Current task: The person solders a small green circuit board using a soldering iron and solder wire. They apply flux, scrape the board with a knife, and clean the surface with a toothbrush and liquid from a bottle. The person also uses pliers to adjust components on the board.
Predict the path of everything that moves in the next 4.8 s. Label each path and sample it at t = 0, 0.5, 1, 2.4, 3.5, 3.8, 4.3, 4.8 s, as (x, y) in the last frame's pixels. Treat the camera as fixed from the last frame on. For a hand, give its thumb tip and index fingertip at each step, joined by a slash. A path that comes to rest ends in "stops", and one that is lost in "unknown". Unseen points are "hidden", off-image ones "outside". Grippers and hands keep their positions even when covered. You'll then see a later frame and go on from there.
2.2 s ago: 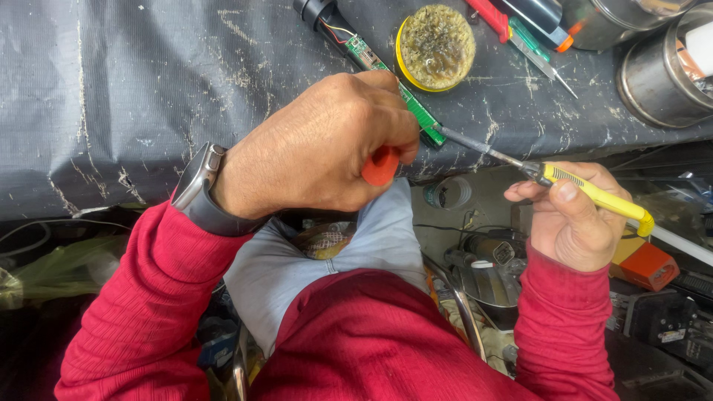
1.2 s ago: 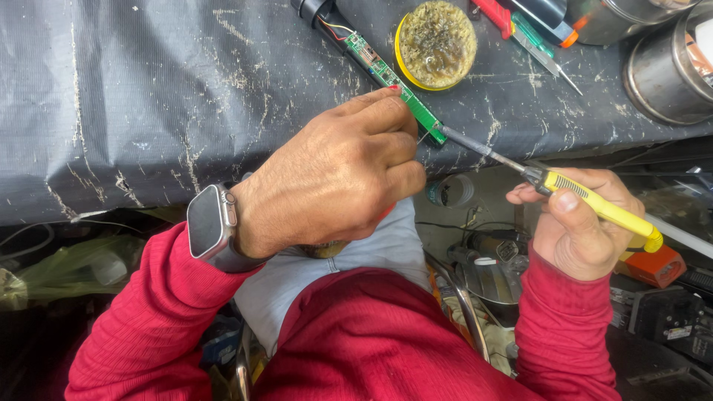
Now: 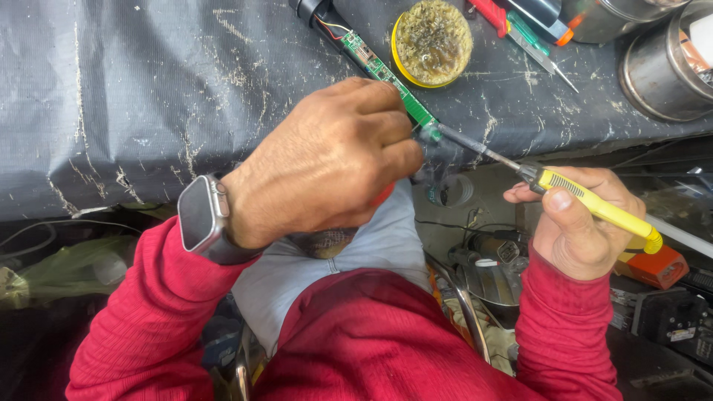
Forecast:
yellow soldering iron: (570, 189) (581, 196) (580, 197) (574, 202) (570, 211) (570, 211) (582, 210) (574, 208)
red spool of solder wire: (384, 193) (377, 126) (385, 123) stops
green circuit board in black holder: (373, 63) (363, 47) (423, 130) stops
left hand: (385, 190)/(395, 165) (384, 133)/(404, 110) (388, 128)/(407, 110) (391, 128)/(405, 109) stops
right hand: (565, 193)/(555, 181) (578, 200)/(564, 191) (574, 197)/(562, 191) (566, 208)/(559, 196) (558, 213)/(557, 201) (561, 213)/(561, 202) (575, 215)/(574, 203) (565, 210)/(565, 198)

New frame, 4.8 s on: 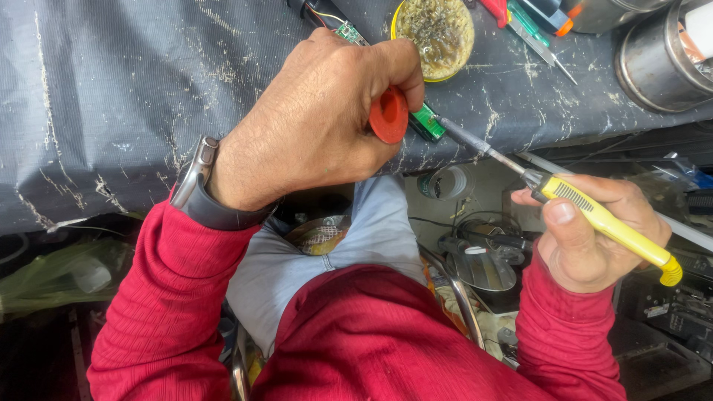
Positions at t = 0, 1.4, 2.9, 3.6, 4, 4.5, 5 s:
red spool of solder wire: (388, 115) (390, 113) (389, 115) (411, 145) (335, 86) (231, 6) outside
green circuit board in black holder: (427, 120) (427, 120) (426, 120) (364, 40) stops
left hand: (391, 122)/(404, 99) (395, 121)/(406, 97) (394, 121)/(407, 98) (399, 130)/(410, 107) (398, 150)/(409, 132) (201, 5)/outside unknown

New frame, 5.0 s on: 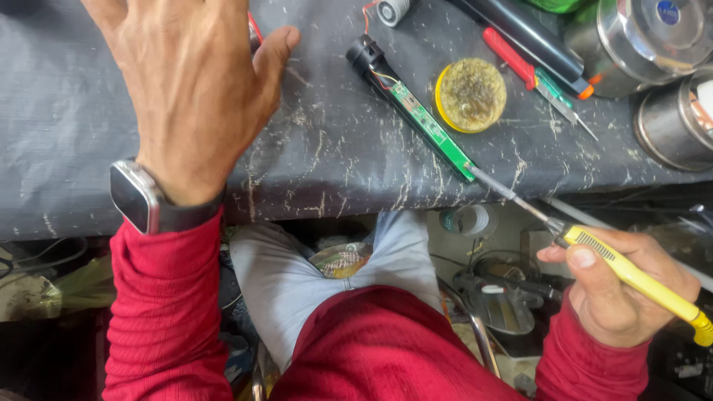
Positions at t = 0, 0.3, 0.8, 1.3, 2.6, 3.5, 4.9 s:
yellow soldering iron: (598, 247) (599, 251) (630, 254) (607, 245) (605, 246) (683, 310) (602, 247)
red spool of solder wire: (236, 62) (201, 54) stops
right hand: (592, 248)/(583, 241) (587, 251)/(581, 242) (617, 252)/(614, 241) (594, 245)/(593, 234) (592, 244)/(591, 235) (691, 322)/(666, 305) (591, 239)/(590, 216)

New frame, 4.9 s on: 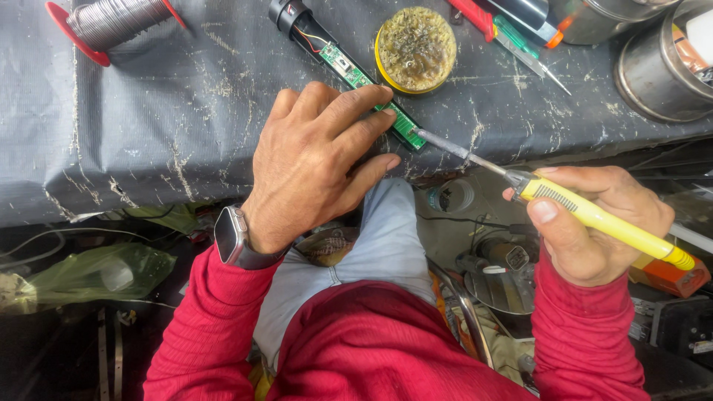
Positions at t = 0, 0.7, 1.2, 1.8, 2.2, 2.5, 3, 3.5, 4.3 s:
yellow soldering iron: (559, 199) (558, 198) (585, 191) (564, 223) (705, 232) (632, 175) hidden hidden (644, 173)
green circuit board in black holder: (353, 76) (355, 73) (356, 72) (348, 67) (348, 55) (345, 68) (351, 66) (344, 63) (341, 69)
red-handled knife: (491, 29) (491, 29) (491, 29) (491, 29) (491, 29) (491, 29) (487, 7) (455, 9) (556, 62)
left hand: (394, 161)/(389, 115) (394, 160)/(390, 112) (395, 159)/(391, 111) (386, 156)/(383, 109) (370, 151)/(369, 105) (383, 160)/(377, 106) (411, 164)/(402, 98) (419, 159)/(397, 97) (419, 171)/(389, 109)
right hand: (545, 191)/(549, 169) (546, 191)/(551, 172) (579, 190)/(580, 171) (554, 221)/(599, 204) outside/(712, 220) (629, 154)/(615, 153) (528, 52)/(538, 38) (478, 26)/(496, 24) (476, 85)/(489, 62)

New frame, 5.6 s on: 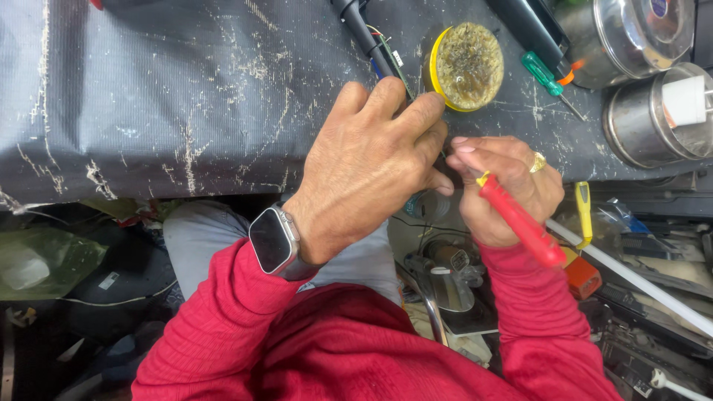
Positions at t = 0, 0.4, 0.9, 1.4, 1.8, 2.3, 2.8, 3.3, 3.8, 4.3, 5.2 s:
green circuit board in black holder: (387, 66) (393, 76) (441, 89) (428, 91) (420, 88) (413, 87) (415, 84) (421, 84) (418, 86) stops
red-handled knife: (504, 202) (553, 212) (546, 225) (509, 209) (496, 203) (508, 199) (504, 196) (510, 203) (498, 208) (498, 204) (519, 194)
left hand: (444, 190)/(429, 136) (441, 189)/(440, 132) (482, 211)/(466, 109) (470, 185)/(452, 108) (459, 169)/(446, 104) (458, 178)/(443, 106) (458, 169)/(445, 103) (459, 171)/(444, 106) (455, 166)/(445, 103) (456, 168)/(442, 102) (458, 181)/(439, 107)
right hand: (456, 140)/(471, 140) (518, 162)/(533, 151) (515, 181)/(552, 152) (459, 157)/(484, 153) (450, 157)/(474, 156) (458, 152)/(482, 151) (460, 146)/(483, 141) (458, 151)/(479, 151) (449, 155)/(471, 157) (445, 154)/(470, 154) (474, 144)/(497, 138)

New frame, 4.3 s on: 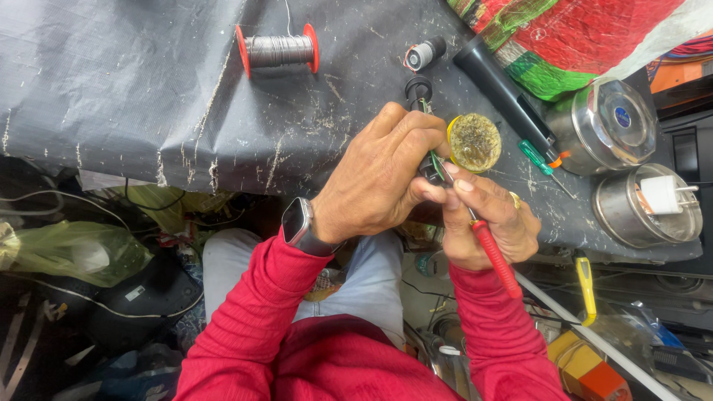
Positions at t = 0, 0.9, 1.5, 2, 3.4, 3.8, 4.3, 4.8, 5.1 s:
green circuit board in black holder: (427, 131) (426, 132) (426, 133) (423, 133) (416, 122) (416, 123) (418, 123) (412, 118) (411, 117)
red-handled knife: (485, 235) (502, 230) (493, 233) (492, 236) (568, 181) (553, 173) (553, 171) (551, 194) (543, 204)
left hand: (449, 187)/(443, 143) (450, 195)/(441, 147) (449, 192)/(439, 146) (444, 195)/(434, 149) (442, 177)/(469, 131) (448, 151)/(479, 110) (445, 153)/(481, 104) (424, 204)/(433, 155) (426, 198)/(432, 153)
right hand: (445, 186)/(462, 185) (466, 182)/(482, 177) (452, 186)/(467, 184) (449, 188)/(463, 184) (523, 162)/(537, 157) (494, 159)/(517, 157) (505, 158)/(522, 158) (518, 189)/(516, 182) (518, 199)/(507, 185)

